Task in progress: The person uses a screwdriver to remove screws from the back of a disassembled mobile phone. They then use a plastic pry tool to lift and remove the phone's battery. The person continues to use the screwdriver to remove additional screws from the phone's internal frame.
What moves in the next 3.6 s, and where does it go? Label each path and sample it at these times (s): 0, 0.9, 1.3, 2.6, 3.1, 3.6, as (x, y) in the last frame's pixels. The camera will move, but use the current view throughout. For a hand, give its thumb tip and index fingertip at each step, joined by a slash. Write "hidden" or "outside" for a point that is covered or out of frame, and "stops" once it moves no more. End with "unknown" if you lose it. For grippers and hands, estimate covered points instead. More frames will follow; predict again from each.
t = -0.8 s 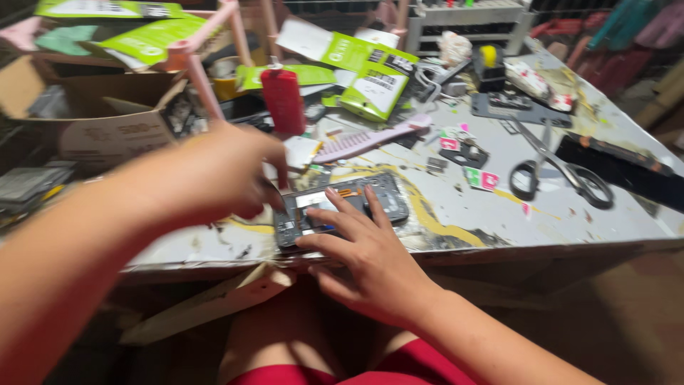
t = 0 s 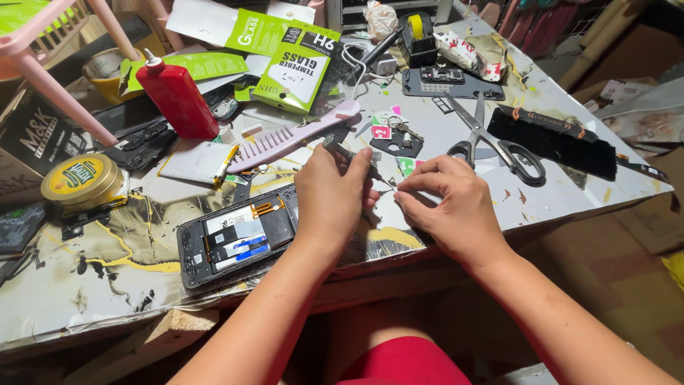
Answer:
gray precision screwdriver: (354, 160) (316, 139) (325, 180) (210, 156) (250, 153) (267, 163)
left hand: (370, 146)/(352, 166) (318, 123)/(335, 135) (343, 171)/(331, 182) (223, 134)/(233, 152) (261, 136)/(260, 152) (279, 148)/(272, 162)
right hand: (402, 197)/(403, 185) (381, 167)/(382, 157) (410, 197)/(408, 186) (348, 214)/(336, 191) (309, 209)/(308, 200) (324, 193)/(324, 184)

